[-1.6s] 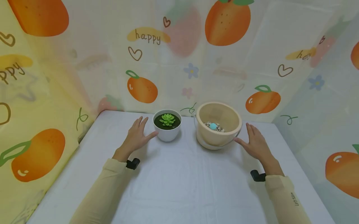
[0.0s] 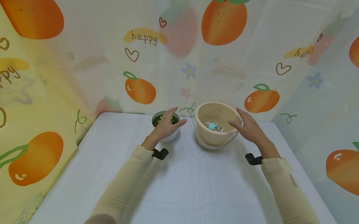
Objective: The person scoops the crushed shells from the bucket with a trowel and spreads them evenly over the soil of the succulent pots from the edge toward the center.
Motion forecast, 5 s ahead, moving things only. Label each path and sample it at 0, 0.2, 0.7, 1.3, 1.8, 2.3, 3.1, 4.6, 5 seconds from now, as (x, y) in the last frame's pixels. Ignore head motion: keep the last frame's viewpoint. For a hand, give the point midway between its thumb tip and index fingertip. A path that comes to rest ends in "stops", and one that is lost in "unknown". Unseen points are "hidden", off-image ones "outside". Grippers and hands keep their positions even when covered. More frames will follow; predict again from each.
light blue trowel: (212, 126) (212, 126) (212, 126) (212, 126) (213, 127) (219, 123) (225, 121) (225, 118) (225, 117)
right hand: (229, 115) (227, 114) (224, 113) (213, 118) (207, 126) (213, 120) (224, 114) (229, 114) (223, 112)

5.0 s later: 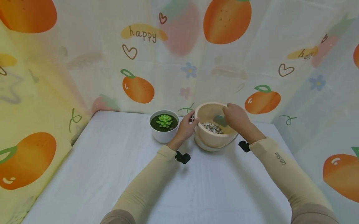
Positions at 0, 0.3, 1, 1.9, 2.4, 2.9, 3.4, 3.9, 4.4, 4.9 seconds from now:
light blue trowel: (225, 118) (222, 122) (222, 121) (220, 120) (218, 118) (220, 119) (214, 119) (216, 117) (215, 119) (214, 120)
right hand: (224, 114) (220, 119) (224, 118) (220, 117) (217, 114) (217, 113) (213, 113) stops

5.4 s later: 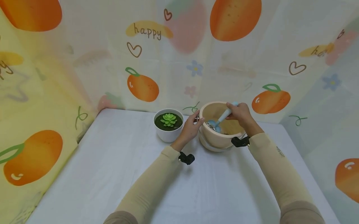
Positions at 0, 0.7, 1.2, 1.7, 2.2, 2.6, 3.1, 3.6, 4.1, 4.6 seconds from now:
light blue trowel: (222, 118) (224, 117) (225, 116) (230, 115) (235, 114) (236, 112) (237, 111) (235, 110) (231, 107) (224, 106)
left hand: (198, 114) (198, 113) (196, 113) (197, 113) (197, 113) (197, 113) (197, 113) (197, 114) (195, 114) (188, 113)
right hand: (224, 107) (228, 106) (230, 105) (240, 104) (246, 102) (250, 101) (253, 101) (251, 99) (246, 97) (238, 96)

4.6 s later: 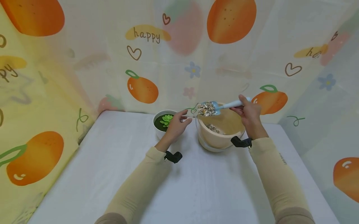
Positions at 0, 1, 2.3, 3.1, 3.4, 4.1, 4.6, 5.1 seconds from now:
light blue trowel: (222, 106) (201, 106) (184, 109) (184, 109) (183, 109) (174, 111) (168, 114) (167, 116)
white pot with green succulent: (167, 126) (167, 126) (167, 126) (167, 126) (168, 127) (160, 129) stops
left hand: (187, 114) (164, 111) (158, 123) (160, 122) (160, 123) (151, 125) (149, 125) (148, 125)
right hand: (236, 97) (214, 96) (197, 100) (197, 99) (196, 100) (186, 101) (180, 104) (179, 105)

